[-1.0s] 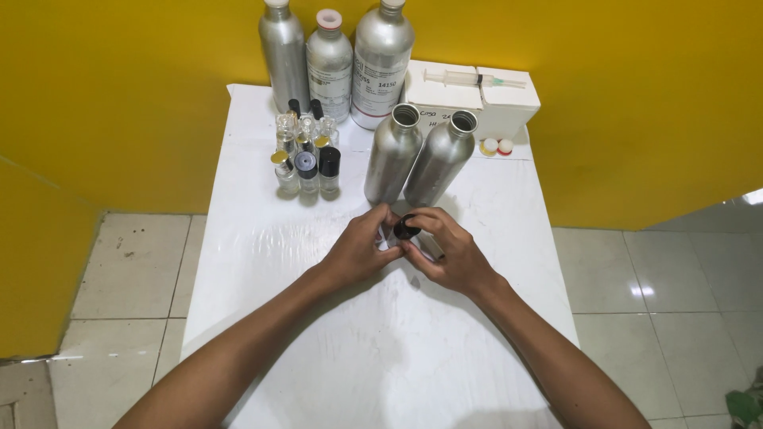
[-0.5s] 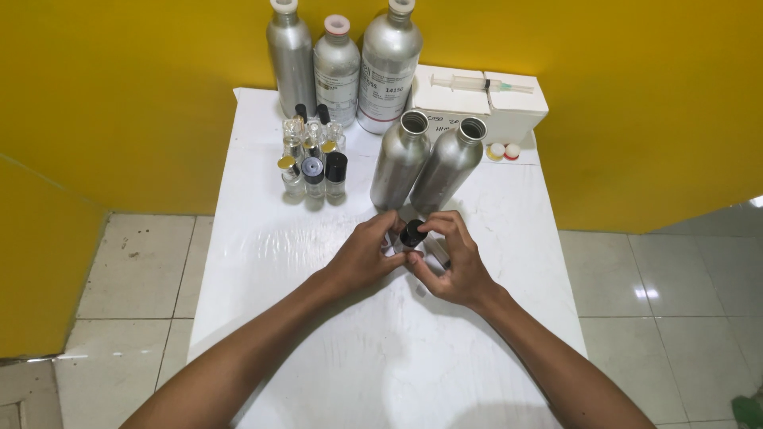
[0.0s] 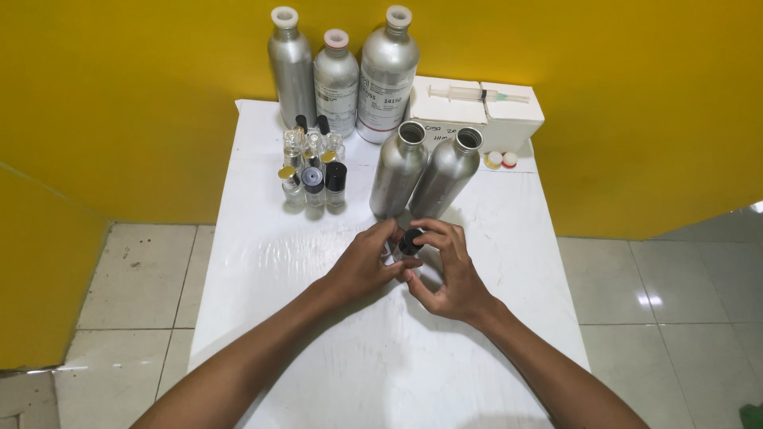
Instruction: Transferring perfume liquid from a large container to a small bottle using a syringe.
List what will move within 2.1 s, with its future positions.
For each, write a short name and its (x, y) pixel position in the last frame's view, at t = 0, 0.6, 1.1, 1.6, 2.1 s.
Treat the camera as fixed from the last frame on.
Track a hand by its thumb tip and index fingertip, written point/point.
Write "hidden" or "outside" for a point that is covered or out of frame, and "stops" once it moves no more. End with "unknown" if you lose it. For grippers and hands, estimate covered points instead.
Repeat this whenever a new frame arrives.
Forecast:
left hand: (411, 272)/(402, 250) (412, 267)/(401, 247) (416, 259)/(402, 247) (400, 258)/(397, 251) (408, 265)/(395, 246)
right hand: (406, 272)/(413, 242) (414, 260)/(409, 239) (404, 257)/(417, 242) (393, 255)/(412, 244) (391, 262)/(414, 250)

